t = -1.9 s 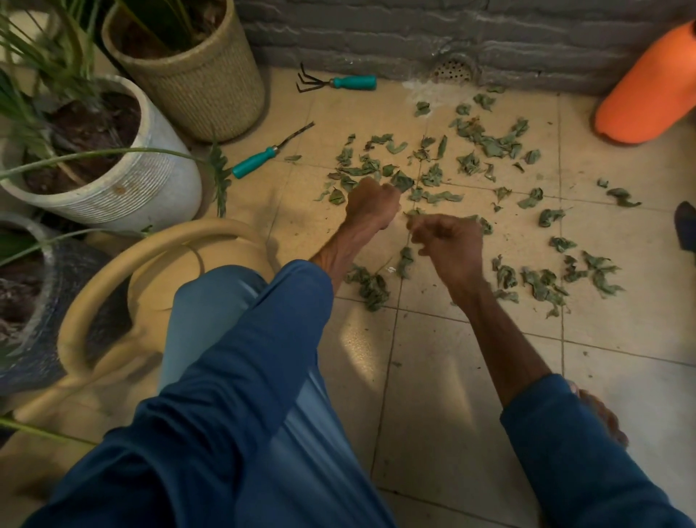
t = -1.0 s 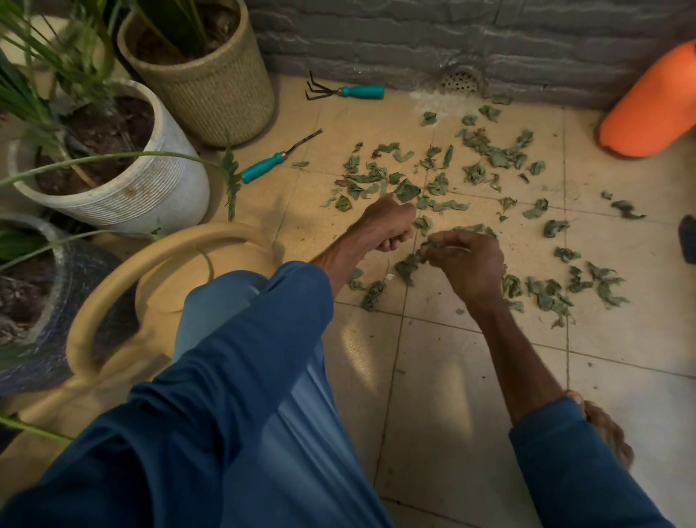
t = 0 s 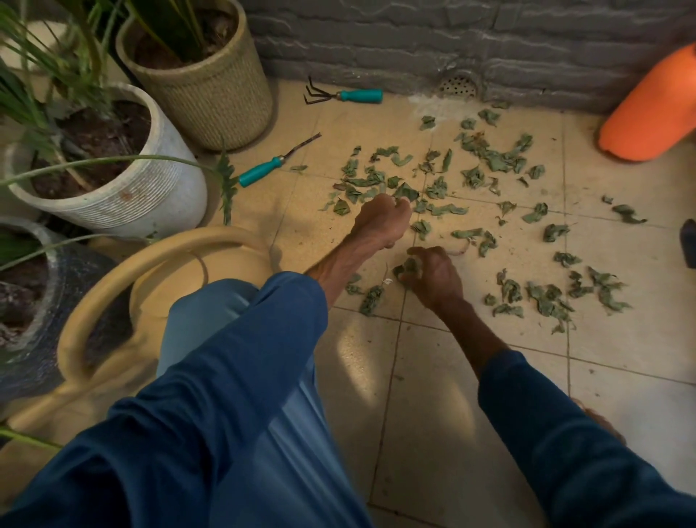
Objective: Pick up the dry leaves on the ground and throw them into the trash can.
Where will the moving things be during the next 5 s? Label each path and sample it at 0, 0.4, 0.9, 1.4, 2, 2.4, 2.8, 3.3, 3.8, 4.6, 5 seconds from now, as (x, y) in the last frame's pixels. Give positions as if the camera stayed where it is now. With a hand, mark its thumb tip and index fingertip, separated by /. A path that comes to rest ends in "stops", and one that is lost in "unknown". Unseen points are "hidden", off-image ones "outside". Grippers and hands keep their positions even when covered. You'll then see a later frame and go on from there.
bunch of dry green leaves: hidden hidden hidden hidden (385, 221) (392, 226) (398, 236) (385, 232) (372, 227) (380, 240) (387, 256)
dry green leaf: (371, 300) (371, 300) (371, 300) (371, 300) (386, 284) (404, 233) hidden hidden hidden hidden hidden
left hand: (400, 200)/(401, 224) (399, 202)/(399, 225) (393, 207)/(394, 227) (391, 206)/(396, 225) (388, 200)/(397, 213) (394, 203)/(407, 220) (403, 211)/(420, 219) (383, 201)/(396, 208) (372, 199)/(379, 212) (385, 219)/(389, 229) (395, 231)/(404, 240)
right hand: (403, 272)/(411, 257) (426, 277)/(421, 271) (386, 277)/(382, 270) (402, 281)/(399, 271) (392, 282)/(391, 276) (406, 221)/(416, 208) (400, 221)/(402, 214) (412, 208)/(402, 201) (322, 378)/(322, 365) (412, 238)/(417, 231) (398, 242)/(398, 233)

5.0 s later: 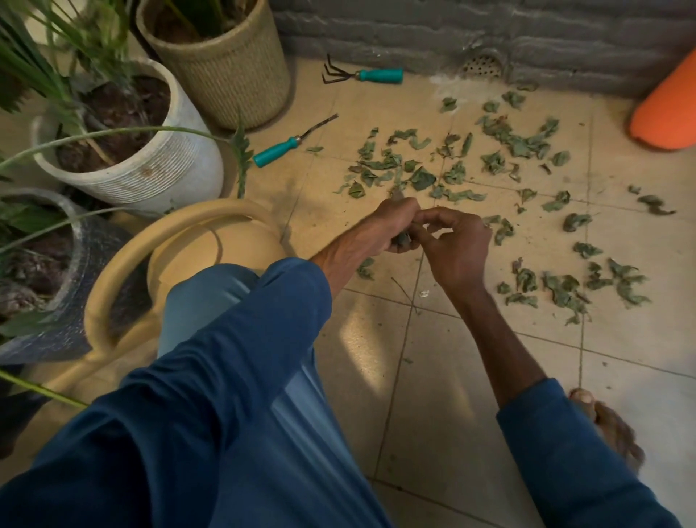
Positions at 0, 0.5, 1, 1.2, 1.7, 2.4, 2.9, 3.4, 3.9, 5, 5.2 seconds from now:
bunch of dry green leaves: (401, 240) (412, 221) (407, 220) (405, 221) (410, 225) hidden hidden hidden hidden (472, 258) (474, 263)
left hand: (411, 214)/(420, 224) (413, 192)/(422, 204) (414, 191)/(419, 202) (412, 191)/(418, 203) (416, 197)/(424, 206) (420, 175)/(425, 196) (422, 182)/(427, 200) (442, 188)/(447, 202) (450, 198)/(455, 209) (493, 228)/(498, 238) (498, 235)/(506, 244)
right hand: (414, 225)/(414, 216) (445, 235)/(439, 228) (401, 293)/(408, 295) (412, 285)/(414, 283) (442, 246)/(439, 250) (449, 219)/(442, 212) (424, 300)/(416, 296) (484, 308)/(471, 297) (472, 288)/(470, 285) (536, 296)/(545, 293) (507, 296)/(525, 295)

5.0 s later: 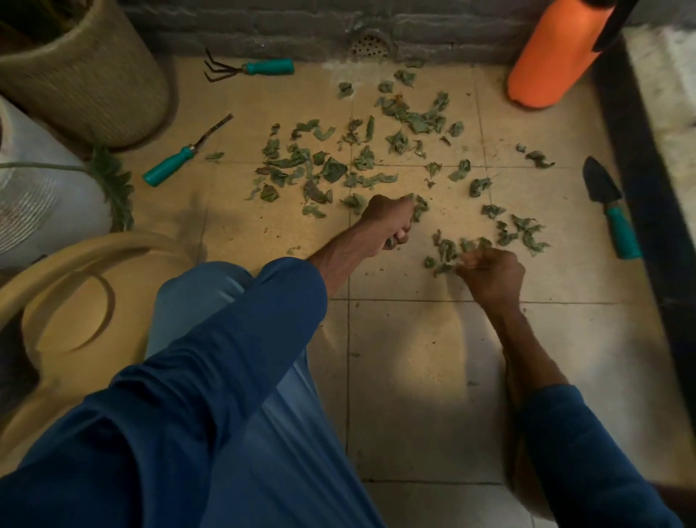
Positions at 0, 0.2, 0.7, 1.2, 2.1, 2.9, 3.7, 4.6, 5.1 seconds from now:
bunch of dry green leaves: (391, 242) (395, 246) (406, 245) (400, 241) (397, 240) (396, 242) (404, 234) (399, 237) (404, 242)
left hand: (405, 209)/(411, 218) (410, 214)/(419, 222) (423, 217)/(431, 224) (416, 212)/(423, 220) (414, 213)/(421, 218) (413, 215)/(420, 220) (416, 194)/(426, 216) (408, 204)/(416, 217) (415, 216)/(424, 223)
right hand: (457, 264)/(463, 260) (433, 269)/(448, 265) (451, 278)/(448, 285) (434, 264)/(426, 257) (441, 245)/(436, 252) (437, 258)/(431, 255) (417, 212)/(410, 205) (511, 266)/(513, 257) (498, 284)/(493, 279)

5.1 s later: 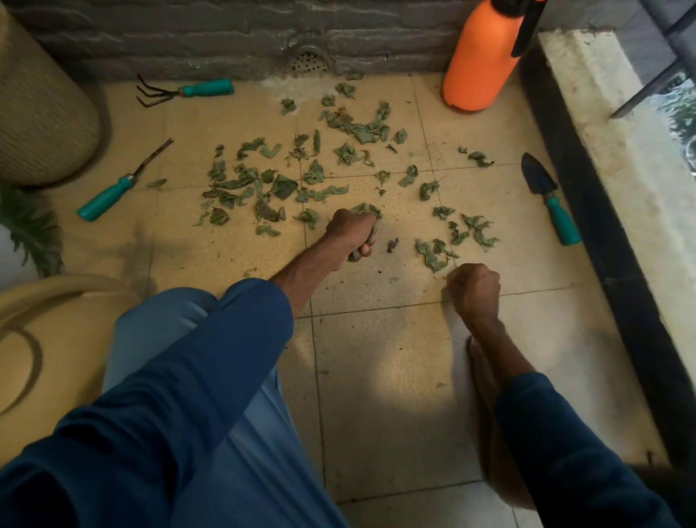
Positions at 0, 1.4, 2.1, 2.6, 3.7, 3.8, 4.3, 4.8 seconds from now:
bunch of dry green leaves: (357, 254) (353, 253) (352, 254) (350, 255) (355, 256) (359, 258) (381, 243) (381, 249)
clump of dry green leaves: (434, 254) (433, 265) (428, 270) (419, 257) (439, 242) (424, 236) (390, 233) hidden
left hand: (365, 226)/(374, 233) (364, 225)/(372, 232) (363, 226)/(372, 233) (363, 225)/(369, 234) (368, 227)/(375, 234) (373, 232)/(378, 239) (385, 221)/(400, 234) (382, 215)/(384, 234)
right hand: (455, 283)/(450, 279) (438, 267)/(438, 271) (432, 285)/(431, 283) (426, 252)/(426, 250) (444, 241)/(445, 234) (433, 236)/(431, 226) (400, 232)/(402, 224) (395, 241)/(387, 233)

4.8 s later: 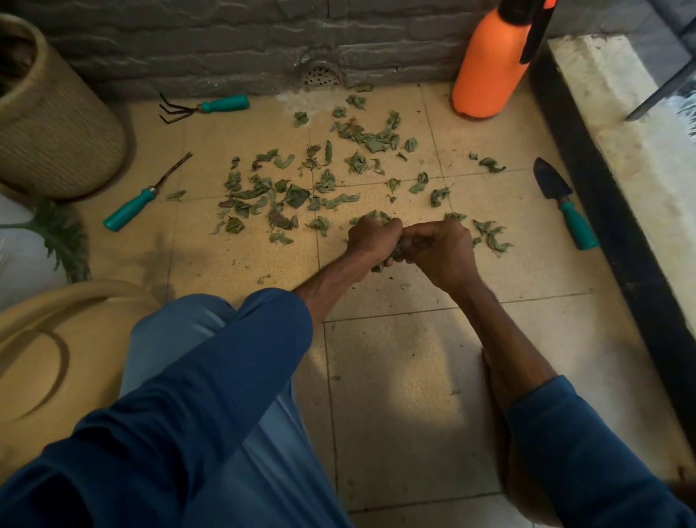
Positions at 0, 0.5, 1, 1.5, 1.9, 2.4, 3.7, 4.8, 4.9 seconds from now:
bunch of dry green leaves: (391, 255) (398, 257) hidden hidden hidden hidden (411, 249) stops
left hand: (393, 221)/(394, 240) (405, 228)/(407, 242) (418, 226)/(420, 243) (437, 241)/(433, 256) (432, 242)/(427, 257) (433, 243)/(431, 259) (426, 226)/(428, 234) stops
right hand: (406, 246)/(397, 239) (413, 243)/(412, 238) (486, 265)/(482, 261) (476, 291)/(469, 282) (491, 273)/(480, 260) (453, 273)/(447, 276) (500, 235)/(509, 232) (508, 226)/(505, 222) (509, 217)/(505, 211)

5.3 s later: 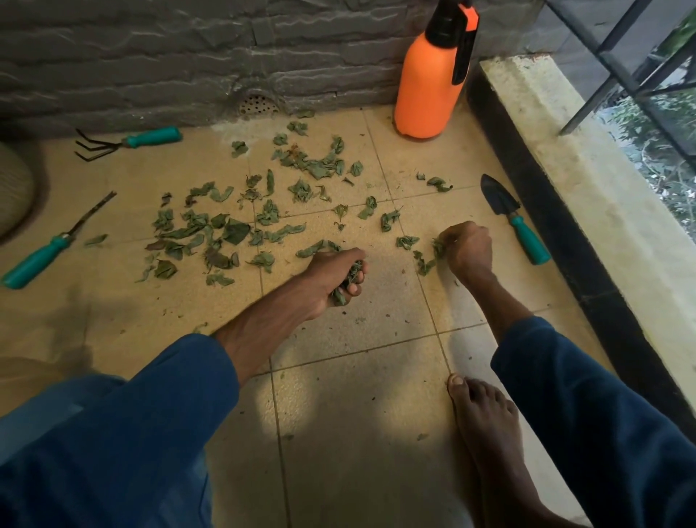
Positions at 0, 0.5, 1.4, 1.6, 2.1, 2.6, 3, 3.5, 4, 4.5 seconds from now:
bunch of dry green leaves: (347, 285) (349, 283) (341, 284) (339, 284) (337, 282) (324, 281) (320, 276) (308, 271) (283, 270) (281, 268)
dry green leaf: (407, 242) (407, 242) (407, 242) (407, 242) (407, 242) (395, 254) (363, 240) hidden hidden hidden
left hand: (365, 257)/(365, 270) (366, 257)/(367, 269) (359, 256)/(358, 270) (358, 255)/(357, 270) (355, 253)/(354, 267) (342, 252)/(343, 266) (327, 250)/(339, 265) (301, 229)/(321, 256) (275, 232)/(286, 252) (276, 234)/(289, 252)
right hand: (451, 240)/(444, 235) (440, 249)/(438, 245) (428, 265)/(421, 250) (429, 266)/(424, 259) (424, 258)/(419, 251) (401, 254)/(396, 250) (372, 242)/(365, 229) (326, 260)/(301, 242) (287, 256)/(275, 257) (291, 246)/(302, 229)

